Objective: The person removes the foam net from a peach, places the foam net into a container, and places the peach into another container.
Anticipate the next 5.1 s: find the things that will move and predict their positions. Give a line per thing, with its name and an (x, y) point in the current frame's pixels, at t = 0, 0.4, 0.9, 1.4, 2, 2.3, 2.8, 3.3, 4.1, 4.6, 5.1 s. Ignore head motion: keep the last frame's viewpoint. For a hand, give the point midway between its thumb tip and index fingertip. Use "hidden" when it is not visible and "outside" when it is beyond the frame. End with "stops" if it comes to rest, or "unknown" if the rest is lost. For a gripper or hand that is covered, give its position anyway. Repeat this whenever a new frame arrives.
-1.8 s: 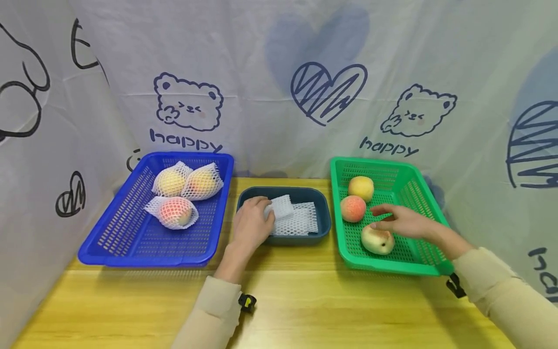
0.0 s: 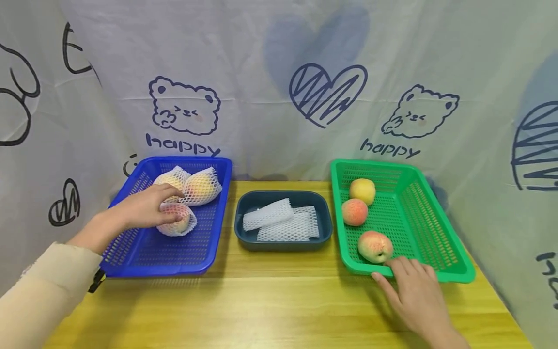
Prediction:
red peach: (176, 219) (176, 216) (177, 217) (176, 217) (176, 216) (174, 204) (177, 183) (188, 190) (230, 206) (253, 210) (278, 218)
white foam net: (178, 221) (179, 217) (179, 217) (176, 217) (174, 218) (172, 207) (174, 189) (182, 201) (228, 208) (253, 207) (278, 216)
left hand: (187, 205) (182, 214) (187, 211) (188, 212) (187, 209) (184, 197) (188, 176) (206, 178) (241, 200) (264, 206) (287, 215)
right hand: (372, 266) (372, 265) (372, 266) (370, 265) (370, 265) (370, 265) (370, 265) (370, 263) (355, 211) (306, 196) (287, 203)

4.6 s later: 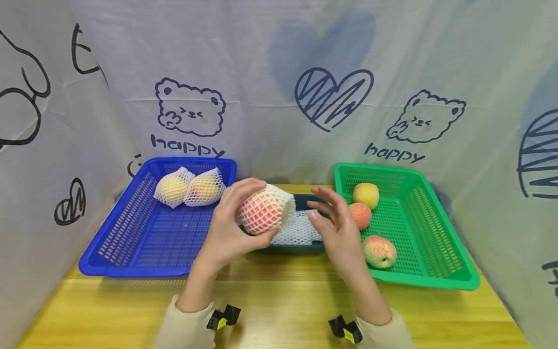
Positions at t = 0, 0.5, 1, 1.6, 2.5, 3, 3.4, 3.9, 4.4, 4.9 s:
red peach: (262, 212) (286, 221) (290, 222) (286, 238) (285, 285) (285, 283) (285, 282) (283, 268) (281, 257) (286, 261)
white foam net: (267, 210) (288, 219) (292, 220) (288, 237) (287, 286) (287, 284) (288, 282) (287, 267) (284, 257) (286, 260)
left hand: (269, 209) (292, 218) (294, 224) (289, 236) (286, 280) (285, 280) (285, 275) (282, 262) (281, 254) (285, 258)
right hand: (311, 199) (292, 207) (295, 206) (287, 221) (287, 266) (294, 259) (303, 253) (299, 251) (296, 250) (289, 254)

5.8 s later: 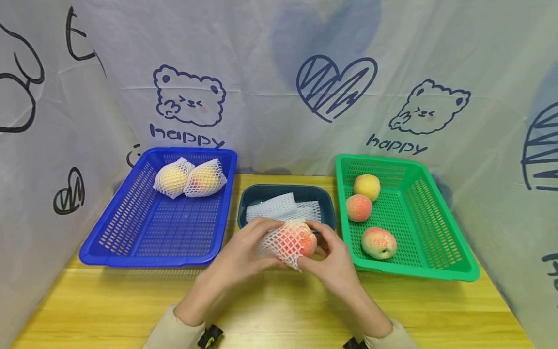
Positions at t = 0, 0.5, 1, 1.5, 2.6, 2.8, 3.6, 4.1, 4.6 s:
red peach: (297, 242) (348, 219) (415, 220) (410, 238) stops
white foam net: (282, 243) (286, 218) (296, 209) (298, 211) (299, 215) (299, 216) (292, 218) stops
left hand: (282, 240) (281, 216) (286, 199) (283, 200) (282, 199) (279, 197) (229, 179) (206, 155) (210, 160)
right hand: (299, 235) (346, 214) (408, 211) (403, 227) (405, 223) (404, 219) (370, 251) (366, 259) (366, 262)

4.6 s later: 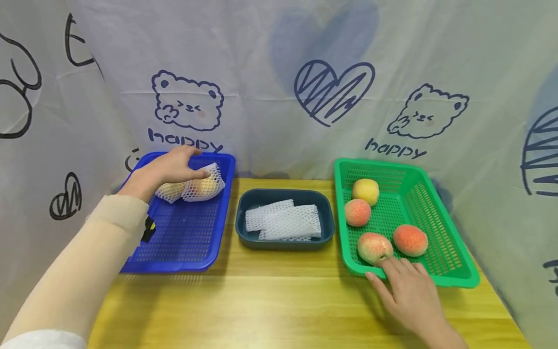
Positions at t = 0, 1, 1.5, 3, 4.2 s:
yellow peach with red blush: (203, 184) (206, 182) (208, 182) (211, 172) (278, 282)
white foam net: (205, 183) (208, 182) (210, 182) (216, 170) (282, 283)
left hand: (208, 164) (210, 184) (215, 182) (218, 172) (277, 276)

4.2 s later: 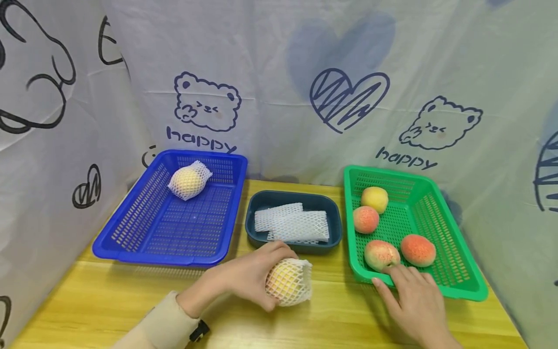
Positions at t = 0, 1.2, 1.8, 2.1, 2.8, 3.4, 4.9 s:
left hand: (285, 276) (288, 268) (260, 243) (228, 237) (198, 259) stops
right hand: (370, 272) (370, 272) (370, 272) (371, 272) (370, 271) (361, 260) (278, 273)

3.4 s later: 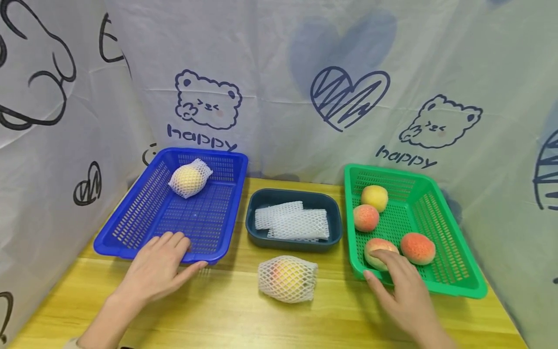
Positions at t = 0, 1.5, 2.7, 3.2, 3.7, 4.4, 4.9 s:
yellow peach with red blush: (287, 278) (287, 279) (287, 264) (292, 233) (290, 226) (277, 212) (283, 214)
white foam net: (287, 278) (282, 279) (282, 264) (287, 232) (289, 226) (279, 212) (284, 214)
left hand: (199, 256) (199, 257) (218, 231) (268, 212) (287, 217) (272, 204) (277, 206)
right hand: (361, 258) (279, 271) (282, 260) (288, 232) (287, 226) (315, 211) (309, 216)

